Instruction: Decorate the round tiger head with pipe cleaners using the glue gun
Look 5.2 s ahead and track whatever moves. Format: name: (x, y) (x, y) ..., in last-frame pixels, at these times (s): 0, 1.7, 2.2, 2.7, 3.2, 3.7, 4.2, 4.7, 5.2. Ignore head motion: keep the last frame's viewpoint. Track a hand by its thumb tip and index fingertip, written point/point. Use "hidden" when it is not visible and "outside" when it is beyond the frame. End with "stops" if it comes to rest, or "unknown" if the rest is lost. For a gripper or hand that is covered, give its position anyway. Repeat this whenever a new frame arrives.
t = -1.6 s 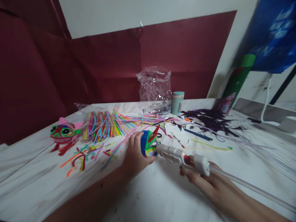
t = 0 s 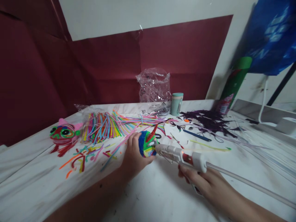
round multicolored tiger head with red ears: (148, 144) (143, 139) (145, 145) (147, 153) (151, 158) (151, 159) (149, 158) stops
white hot glue gun: (182, 158) (202, 138) (201, 143) stops
short white pipe cleaner: hidden hidden hidden (149, 150) (156, 159) (155, 159) (154, 159) stops
left hand: (150, 153)/(142, 134) (149, 146)/(138, 129) unknown
right hand: (181, 165)/(181, 175) (210, 133)/(212, 134) (165, 152)/(162, 155) (156, 150)/(162, 156) (161, 162)/(161, 168) (158, 162)/(160, 168) (159, 162)/(159, 165) (162, 164)/(162, 169) (158, 162)/(161, 169)

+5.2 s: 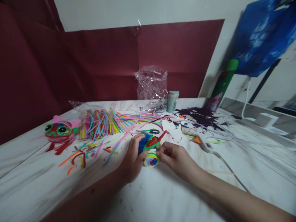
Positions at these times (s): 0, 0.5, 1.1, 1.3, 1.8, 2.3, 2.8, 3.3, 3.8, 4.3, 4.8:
right hand: (159, 154)/(163, 159) (159, 154)/(162, 160) (159, 150)/(164, 155) (159, 150)/(164, 154) (160, 151)/(163, 154) (160, 151)/(163, 155) (160, 150)/(164, 154) stops

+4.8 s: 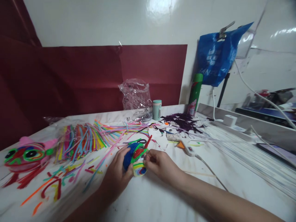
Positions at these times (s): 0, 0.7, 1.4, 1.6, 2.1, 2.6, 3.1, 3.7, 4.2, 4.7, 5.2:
short white pipe cleaner: (140, 160) (140, 162) (139, 162) (139, 163) (139, 161) (136, 162) (136, 163) (135, 164) (135, 166) stops
left hand: (130, 163)/(131, 149) (128, 162)/(132, 150) (128, 162)/(132, 151) (132, 164)/(132, 150) (133, 162)/(127, 148) (136, 164)/(126, 148) (132, 162)/(125, 149) (135, 165)/(126, 149) (134, 166)/(126, 147) (136, 169)/(129, 150) (139, 169)/(132, 149)
right hand: (147, 163)/(149, 165) (146, 162)/(151, 166) (146, 164)/(150, 168) (145, 164)/(151, 168) (146, 161)/(149, 165) (145, 165)/(147, 170) (145, 165)/(141, 169) (143, 167)/(140, 172) (148, 162)/(143, 169) stops

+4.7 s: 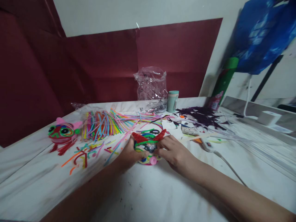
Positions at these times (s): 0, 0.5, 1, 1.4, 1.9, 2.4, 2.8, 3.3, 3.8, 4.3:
short white pipe cleaner: (149, 154) (149, 153) (149, 151) (149, 152) (149, 153) (151, 152) (152, 152) (152, 152) (150, 147) (151, 142)
left hand: (149, 154)/(142, 136) (153, 154)/(146, 136) (151, 152)/(144, 136) (150, 152)/(144, 136) (152, 154)/(146, 137) (146, 144)/(147, 135) (149, 151)/(146, 136) (149, 148)/(145, 136) (150, 156)/(144, 137) (152, 154)/(144, 135)
right hand: (160, 151)/(155, 157) (161, 150)/(156, 156) (160, 150)/(154, 155) (160, 144)/(159, 147) (161, 145)/(164, 149) (162, 146)/(165, 149) (162, 145)/(165, 149) (160, 151)/(158, 148) (160, 151)/(157, 149) (166, 142)/(160, 140)

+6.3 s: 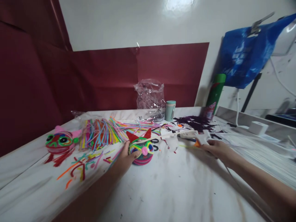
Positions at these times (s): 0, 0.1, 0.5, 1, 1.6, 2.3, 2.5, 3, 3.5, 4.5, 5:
white hot glue gun: (196, 138) (200, 136) (222, 124) (183, 159) (176, 160) (176, 161) (176, 161) (176, 161) (176, 160) (178, 160) (178, 159)
short white pipe cleaner: (142, 143) (142, 143) (140, 143) (145, 143) (147, 148) stops
left hand: (137, 150)/(131, 142) (137, 149)/(131, 141) (136, 148)/(130, 140) (144, 155)/(135, 142) (146, 157)/(137, 143) (147, 159)/(138, 143) (147, 159)/(138, 144) (147, 159)/(137, 143) (147, 159)/(138, 144) (146, 157)/(140, 144) (146, 156)/(139, 144)

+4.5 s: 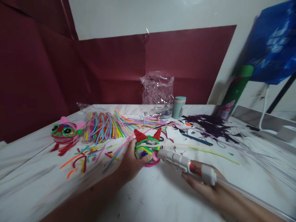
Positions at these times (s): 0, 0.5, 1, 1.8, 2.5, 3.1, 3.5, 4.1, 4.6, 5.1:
right hand: (184, 173)/(184, 177) (185, 172)/(188, 179) (187, 173)/(185, 168) (187, 170)/(183, 168) (187, 169)/(182, 167) (185, 173)/(180, 167) (187, 172)/(183, 168) (189, 168)/(185, 169) (184, 175)/(180, 167) (186, 173)/(180, 164)

